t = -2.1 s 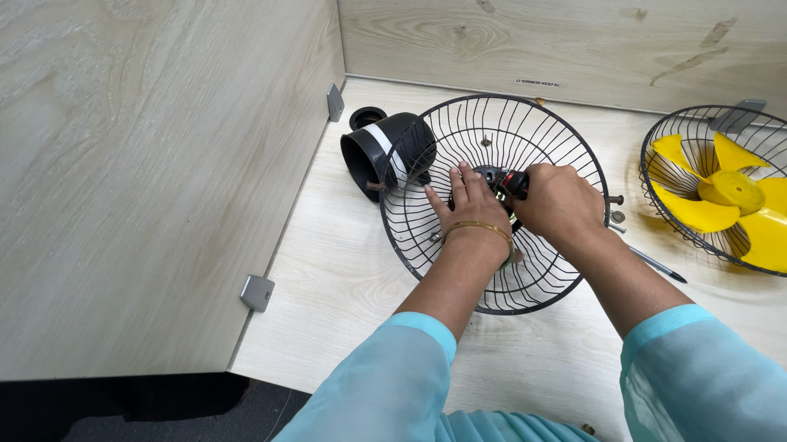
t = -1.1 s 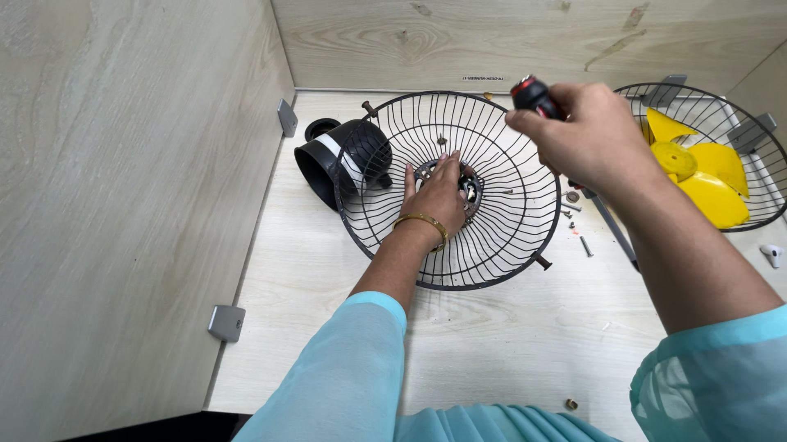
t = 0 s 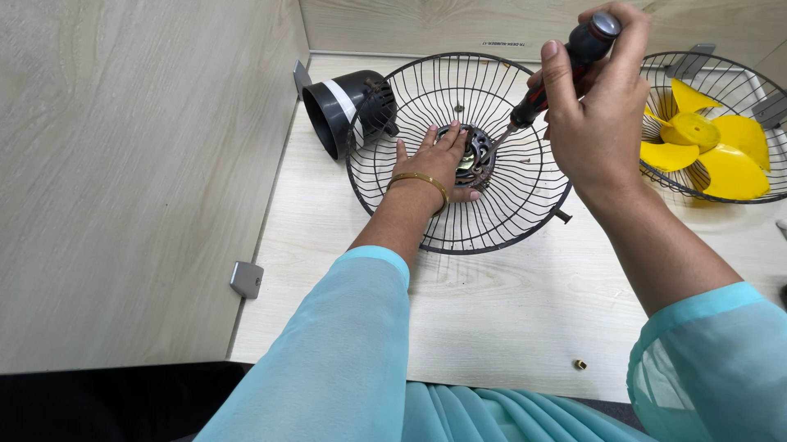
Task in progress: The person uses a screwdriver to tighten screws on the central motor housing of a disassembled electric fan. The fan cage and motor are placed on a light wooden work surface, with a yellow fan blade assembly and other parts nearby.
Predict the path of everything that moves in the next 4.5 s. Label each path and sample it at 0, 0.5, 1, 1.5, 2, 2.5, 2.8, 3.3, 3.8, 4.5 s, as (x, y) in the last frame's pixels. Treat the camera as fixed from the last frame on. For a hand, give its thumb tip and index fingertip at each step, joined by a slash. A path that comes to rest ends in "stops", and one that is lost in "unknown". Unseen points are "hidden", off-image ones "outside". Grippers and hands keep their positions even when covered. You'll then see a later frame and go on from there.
red and black screwdriver: (541, 98) (537, 92) (526, 80) (505, 79) (493, 69) (499, 73) (490, 73) (498, 69) (507, 75) (526, 78)
left hand: (482, 206)/(468, 134) (483, 203)/(468, 132) (480, 199)/(467, 128) (484, 203)/(455, 116) (479, 196)/(462, 123) (480, 192)/(458, 123) (480, 191)/(456, 124) (480, 193)/(455, 127) (480, 197)/(454, 126) (485, 201)/(460, 130)
right hand: (554, 54)/(588, 32) (545, 40)/(578, 19) (525, 36)/outside (505, 49)/outside (490, 41)/outside (492, 53)/(500, 18) (474, 39)/(490, 13) (488, 29)/outside (506, 40)/outside (541, 51)/(531, 15)

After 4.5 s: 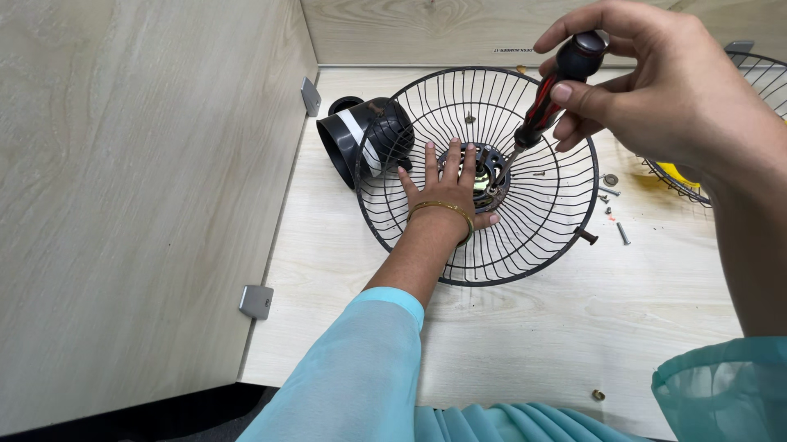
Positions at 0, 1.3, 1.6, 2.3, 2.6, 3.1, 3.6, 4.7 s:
red and black screwdriver: (541, 115) (519, 100) (513, 106) (529, 93) (523, 97) (528, 106) (532, 97) (543, 93)
right hand: (557, 88)/(545, 50) (517, 85)/(505, 31) (505, 86)/(517, 37) (536, 72)/outside (519, 77)/(531, 13) (529, 90)/(530, 34) (553, 68)/(543, 5) (569, 57)/outside

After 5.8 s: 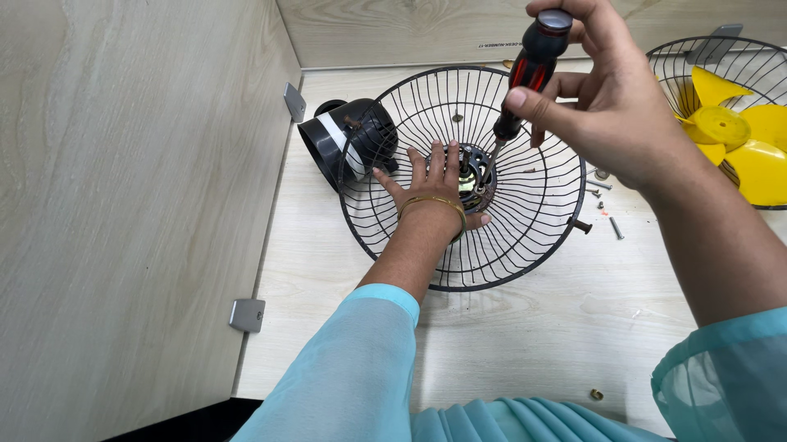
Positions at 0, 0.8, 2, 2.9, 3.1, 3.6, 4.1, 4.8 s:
red and black screwdriver: (516, 108) (505, 107) (518, 103) (514, 109) (517, 104) (527, 101) (577, 78) (580, 95)
left hand: (491, 225)/(453, 147) (491, 224)/(453, 146) (491, 222)/(452, 143) (496, 221)/(452, 145) (489, 208)/(451, 149) (485, 186)/(476, 176) (485, 178)/(489, 171) (478, 186)/(473, 184)
right hand: (516, 102)/(539, 9) (518, 86)/(518, 9) (527, 97)/(528, 16) (532, 93)/(517, 28) (537, 89)/(530, 25) (556, 82)/(562, 17) (615, 42)/outside (604, 50)/outside

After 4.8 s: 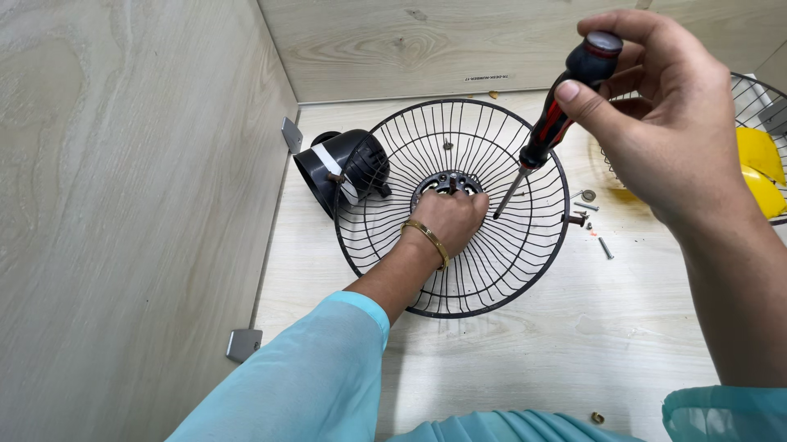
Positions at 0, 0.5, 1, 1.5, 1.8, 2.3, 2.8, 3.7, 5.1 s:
red and black screwdriver: (548, 130) (541, 146) (541, 150) (540, 154) (538, 156) (543, 156) (548, 157) (518, 233) (526, 251)
left hand: (469, 212)/(464, 209) (485, 208)/(462, 209) (473, 204)/(465, 212) (478, 207)/(476, 200) (472, 209)/(463, 217) (472, 211)/(473, 204) (474, 203)/(448, 229) (472, 211)/(466, 221) (474, 210)/(475, 198)
right hand: (565, 91)/(588, 38) (553, 96)/(575, 43) (553, 100)/(571, 52) (549, 107)/(568, 62) (547, 110)/(567, 64) (552, 114)/(576, 68) (560, 112)/(581, 67) (489, 173)/(489, 165) (498, 194)/(501, 180)

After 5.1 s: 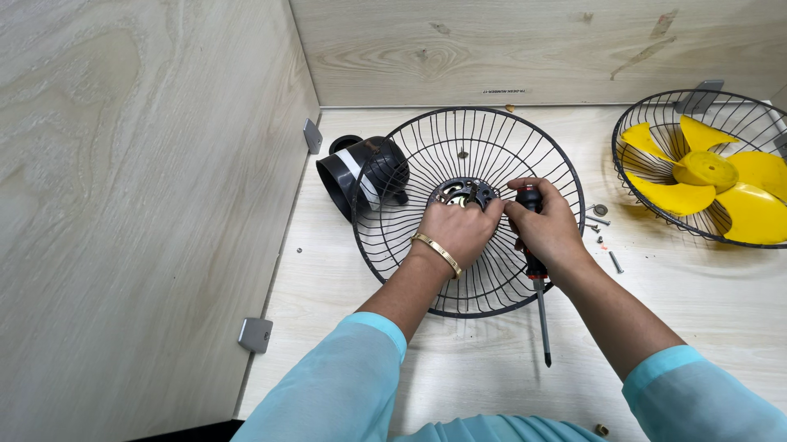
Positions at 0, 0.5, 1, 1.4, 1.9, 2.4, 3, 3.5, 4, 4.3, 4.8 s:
red and black screwdriver: (535, 260) (536, 264) (540, 263) (540, 263) (543, 262) (542, 260) (542, 262) (542, 264) (546, 271) (548, 281) (545, 291)
left hand: (485, 218)/(487, 206) (475, 220)/(474, 226) (480, 220)/(482, 206) (477, 215)/(475, 224) (478, 222)/(474, 213) (490, 224)/(471, 217) (473, 220)/(473, 227) (475, 227)/(467, 222) (492, 212)/(471, 226) (481, 224)/(485, 211) (485, 212)/(472, 230)
right hand: (510, 203)/(513, 190) (506, 204)/(510, 192) (510, 203)/(513, 190) (507, 203)/(511, 189) (510, 201)/(514, 187) (509, 200)/(513, 186) (510, 202)/(514, 188) (510, 206)/(512, 193) (507, 216)/(506, 202) (498, 223)/(505, 207) (501, 245)/(504, 206)

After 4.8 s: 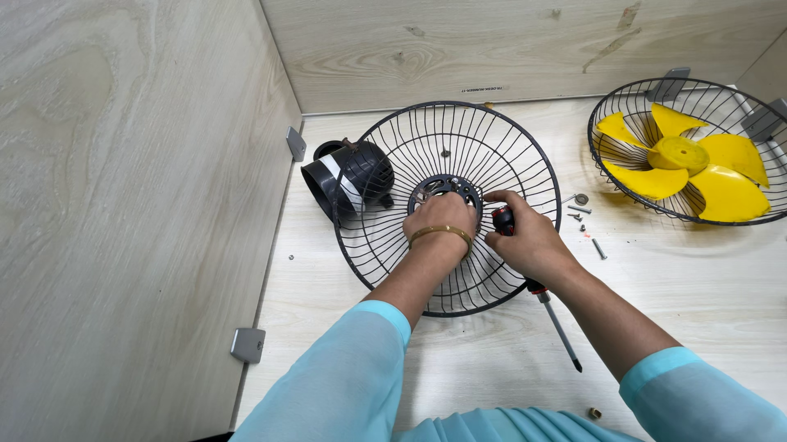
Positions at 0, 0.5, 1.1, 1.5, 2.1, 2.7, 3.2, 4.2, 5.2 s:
red and black screwdriver: (532, 282) (535, 286) (531, 288) (531, 288) (492, 236) (525, 263) (424, 217) (427, 202) (462, 191)
left hand: (470, 207)/(458, 225) (466, 218)/(466, 205) (467, 230)/(464, 232) (473, 226)/(468, 209) (469, 222)/(464, 227) (466, 188)/(452, 204) (453, 230)/(431, 248) (455, 238)/(419, 224) (460, 219)/(456, 209)
right hand: (487, 239)/(488, 201) (485, 239)/(489, 194) (480, 246)/(483, 195) (480, 247)/(487, 199) (483, 253)/(484, 200) (488, 184)/(499, 186) (467, 198)/(482, 190) (475, 224)/(473, 222) (473, 226)/(487, 228)

